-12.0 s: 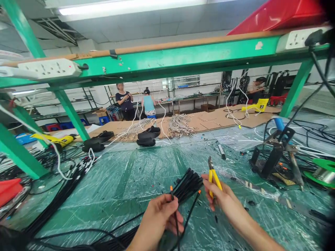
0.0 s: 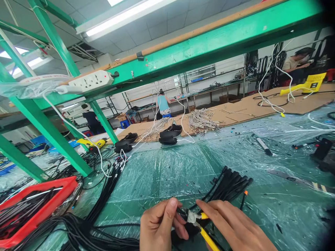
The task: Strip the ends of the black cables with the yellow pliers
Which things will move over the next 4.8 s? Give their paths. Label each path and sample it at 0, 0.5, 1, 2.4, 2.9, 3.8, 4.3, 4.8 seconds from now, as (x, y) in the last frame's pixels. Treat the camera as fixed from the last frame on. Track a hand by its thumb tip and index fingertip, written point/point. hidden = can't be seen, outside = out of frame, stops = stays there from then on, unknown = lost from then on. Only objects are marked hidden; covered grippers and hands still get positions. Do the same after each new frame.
left hand: (176, 199)/(186, 210) (177, 202)/(189, 226) (173, 196)/(182, 201) (176, 208)/(187, 206) (175, 211)/(186, 205) (176, 205)/(189, 207) (177, 209)/(188, 205) (176, 203)/(187, 205)

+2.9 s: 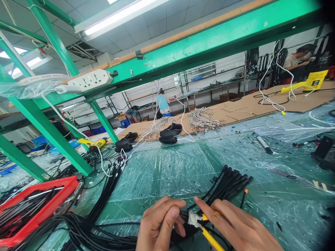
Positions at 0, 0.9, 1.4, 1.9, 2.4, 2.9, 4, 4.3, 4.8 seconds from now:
left hand: (175, 210)/(186, 204) (176, 204)/(189, 206) (177, 208)/(188, 204) (176, 202)/(187, 204) stops
right hand: (218, 232)/(196, 202) (227, 231)/(197, 202) (223, 227)/(197, 195) (215, 227)/(198, 195) (219, 226)/(197, 197) (225, 231)/(197, 199) (222, 229)/(196, 197) (222, 228)/(197, 196) (223, 228)/(198, 194)

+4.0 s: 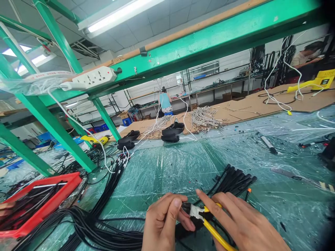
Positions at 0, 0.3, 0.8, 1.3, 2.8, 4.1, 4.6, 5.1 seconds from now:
yellow-handled pliers: (206, 219) (207, 219) (206, 219) (205, 218) (207, 216) (215, 211) (226, 194) (221, 203)
black cable with orange tip: (185, 206) (186, 205) (186, 206) (185, 207) (185, 202) (194, 208) stops
left hand: (179, 199)/(191, 203) (180, 199)/(192, 202) (181, 200)/(192, 204) (180, 200)/(192, 203) (177, 193)/(188, 196) (196, 204)/(203, 209) (197, 205)/(197, 220) (197, 209)/(196, 219)
right hand: (225, 226)/(199, 194) (225, 226)/(200, 193) (226, 225)/(201, 192) (225, 225)/(200, 193) (221, 224)/(203, 194) (206, 222)/(200, 210) (214, 199)/(211, 188) (213, 211)/(208, 200)

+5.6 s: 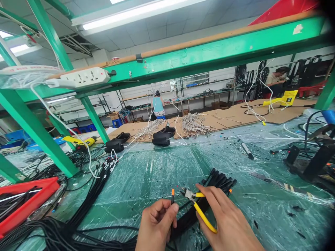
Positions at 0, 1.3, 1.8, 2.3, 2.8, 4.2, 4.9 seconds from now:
yellow-handled pliers: (198, 204) (197, 209) (209, 197) (209, 195) (211, 194) (210, 196) (194, 220)
black cable with orange tip: (172, 204) (172, 207) (201, 227) (197, 220) (200, 223) (194, 217) (170, 201)
left hand: (179, 203)/(174, 219) (178, 206)/(173, 221) (202, 222)/(212, 247) (202, 221)/(203, 234) (201, 226)/(209, 238) (190, 218)/(200, 235) (172, 204)/(182, 229)
right hand: (205, 211)/(195, 187) (202, 214)/(192, 194) (200, 207)/(196, 201) (199, 203)/(197, 198) (200, 202)/(200, 199) (198, 203)/(203, 193) (192, 231)/(183, 204)

